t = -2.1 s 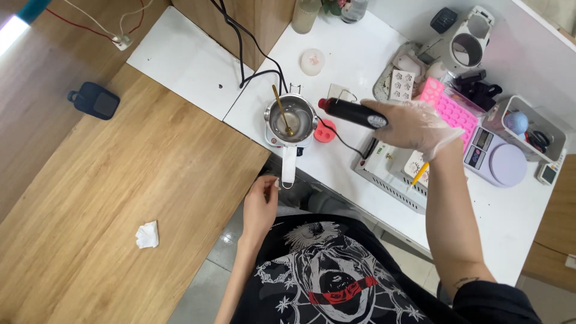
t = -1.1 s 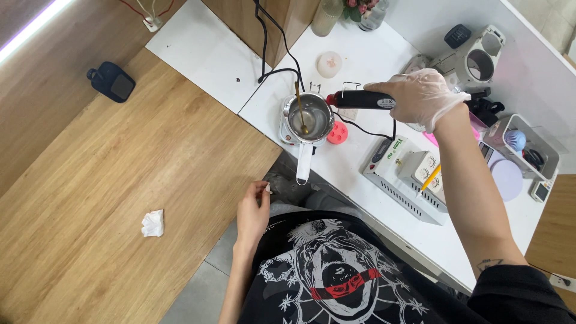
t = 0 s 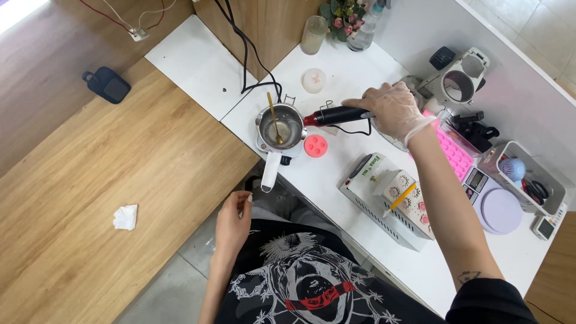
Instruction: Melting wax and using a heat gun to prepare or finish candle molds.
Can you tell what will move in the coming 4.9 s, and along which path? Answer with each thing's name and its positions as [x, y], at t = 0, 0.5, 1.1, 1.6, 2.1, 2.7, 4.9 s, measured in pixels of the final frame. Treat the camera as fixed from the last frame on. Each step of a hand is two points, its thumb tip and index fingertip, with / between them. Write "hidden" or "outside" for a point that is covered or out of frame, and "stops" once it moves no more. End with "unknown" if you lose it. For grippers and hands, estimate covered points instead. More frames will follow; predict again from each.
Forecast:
black heat gun with red nozzle: [338, 115] [340, 112] [343, 113] [340, 127] [339, 130] [340, 135] [326, 126]
left hand: [249, 200]/[247, 194] [252, 191]/[252, 185] [260, 185]/[246, 175] [259, 173]/[253, 163] [247, 169]/[242, 173] [241, 165]/[243, 171] unknown
right hand: [378, 110]/[345, 103] [378, 107]/[347, 100] [386, 110]/[354, 98] [383, 132]/[352, 114] [384, 138]/[352, 118] [384, 143]/[350, 122] [375, 131]/[360, 99]

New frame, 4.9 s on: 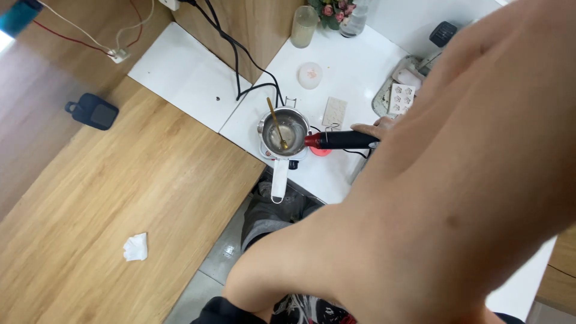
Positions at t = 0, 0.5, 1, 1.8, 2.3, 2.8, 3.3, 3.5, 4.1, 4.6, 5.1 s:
black heat gun with red nozzle: [342, 140] [360, 126] [345, 126] [329, 123] [328, 120] [324, 126] [314, 119] [308, 120] [305, 123] [300, 123] [300, 125]
steel melting pot with white handle: [284, 133] [284, 133] [284, 133] [296, 131] [293, 132] [289, 127] [288, 128] [290, 125] stops
right hand: [397, 143]/[378, 109] [381, 154]/[370, 112] [387, 115]/[351, 111] [359, 103]/[331, 105] [361, 98]/[330, 105] [363, 117]/[334, 112] [355, 116]/[325, 105] [349, 116]/[320, 105] [344, 121]/[315, 111] stops

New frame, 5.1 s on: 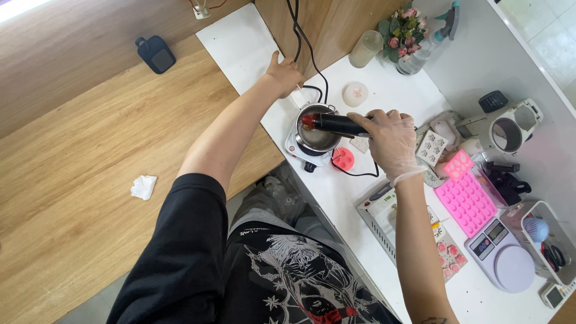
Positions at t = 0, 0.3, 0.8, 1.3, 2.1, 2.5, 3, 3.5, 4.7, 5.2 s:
black heat gun with red nozzle: [337, 123] [336, 124] [337, 123] [337, 125] [348, 132] [374, 146] [384, 171] [378, 176] [381, 162] [381, 166]
left hand: [289, 88]/[298, 89] [288, 87]/[298, 88] [289, 87]/[298, 88] [290, 84]/[300, 86] [287, 90]/[294, 89] [278, 129]/[272, 129] [304, 173]/[302, 175] [316, 175]/[318, 183] [322, 181]/[327, 189] [322, 181]/[327, 189]
right hand: [375, 131]/[351, 114] [374, 133]/[349, 116] [374, 133]/[349, 115] [375, 135]/[350, 117] [385, 142]/[362, 123] [405, 165]/[390, 138] [411, 195]/[403, 169] [400, 201]/[394, 174] [408, 192]/[399, 162] [407, 196]/[399, 166]

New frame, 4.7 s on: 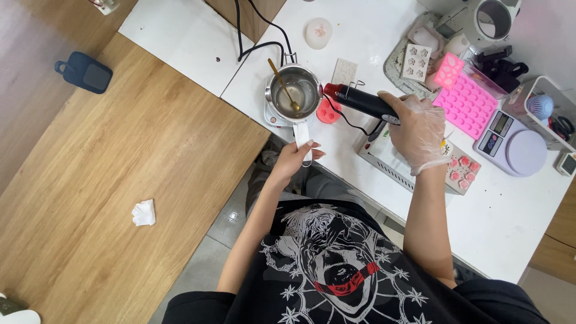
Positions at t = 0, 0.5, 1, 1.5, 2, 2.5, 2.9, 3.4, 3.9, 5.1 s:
black heat gun with red nozzle: [363, 102] [364, 106] [363, 111] [361, 114] [360, 112] [346, 88] [335, 89] [331, 88] stops
left hand: [310, 141]/[317, 146] [310, 141]/[317, 146] [310, 141]/[316, 146] [310, 141]/[316, 145] [311, 143]/[320, 146] [332, 136]/[339, 145] [347, 122]/[351, 140] [350, 115]/[358, 131] [348, 112]/[357, 128] [349, 109]/[360, 127]
right hand: [399, 123]/[382, 95] [400, 128]/[383, 99] [395, 133]/[381, 105] [395, 136]/[379, 107] [390, 132]/[378, 104] [377, 110]/[364, 78] [365, 111]/[351, 76] [358, 114]/[348, 76] [360, 116]/[352, 79] [354, 114]/[348, 75]

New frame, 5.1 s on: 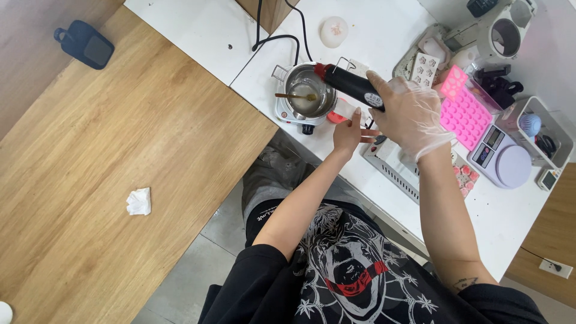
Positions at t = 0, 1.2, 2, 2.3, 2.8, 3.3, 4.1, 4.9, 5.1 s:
black heat gun with red nozzle: [351, 86] [371, 81] [351, 82] [345, 74] [342, 74] [342, 74] [336, 75] [335, 74] [333, 71]
steel melting pot with white handle: [310, 92] [294, 89] [299, 90] [302, 89] [302, 90] [302, 88] [300, 92] stops
left hand: [358, 107]/[366, 126] [268, 128]/[266, 131] [255, 42]/[245, 41] [262, 30]/[254, 33] [265, 32]/[258, 41] [273, 39]/[266, 42] [287, 36]/[276, 37] [297, 34]/[288, 31] [297, 34]/[288, 30]
right hand: [374, 112]/[372, 72] [401, 103]/[390, 69] [385, 90]/[364, 67] [380, 85]/[359, 60] [376, 83]/[359, 61] [376, 81]/[356, 61] [373, 80]/[352, 60] stops

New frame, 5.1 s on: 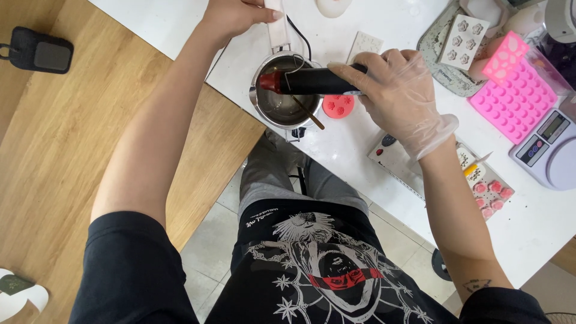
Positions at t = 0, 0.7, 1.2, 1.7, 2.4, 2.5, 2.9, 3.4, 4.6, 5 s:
black heat gun with red nozzle: [314, 81] [317, 84] [316, 91] [311, 91] [323, 101] [324, 100] [372, 93] [391, 78] [412, 105] [383, 96]
steel melting pot with white handle: [287, 89] [288, 89] [287, 89] [286, 89] [289, 88] [290, 87] [290, 87] [290, 79] [277, 76] [276, 75]
left hand: [280, 17]/[270, 11] [279, 17]/[264, 16] [284, 15]/[274, 9] [289, 16]/[279, 9] [285, 14]/[272, 9] [280, 16]/[264, 13] [239, 43]/[227, 16] [227, 99]/[210, 94] [238, 122]/[226, 123] [241, 126]/[229, 128]
right hand: [367, 90]/[334, 67] [366, 95]/[338, 69] [361, 95]/[333, 74] [356, 93]/[329, 77] [371, 93]/[336, 85] [376, 95]/[343, 86] [413, 112]/[393, 82] [395, 129]/[412, 91] [417, 145]/[396, 117] [381, 112]/[370, 107]

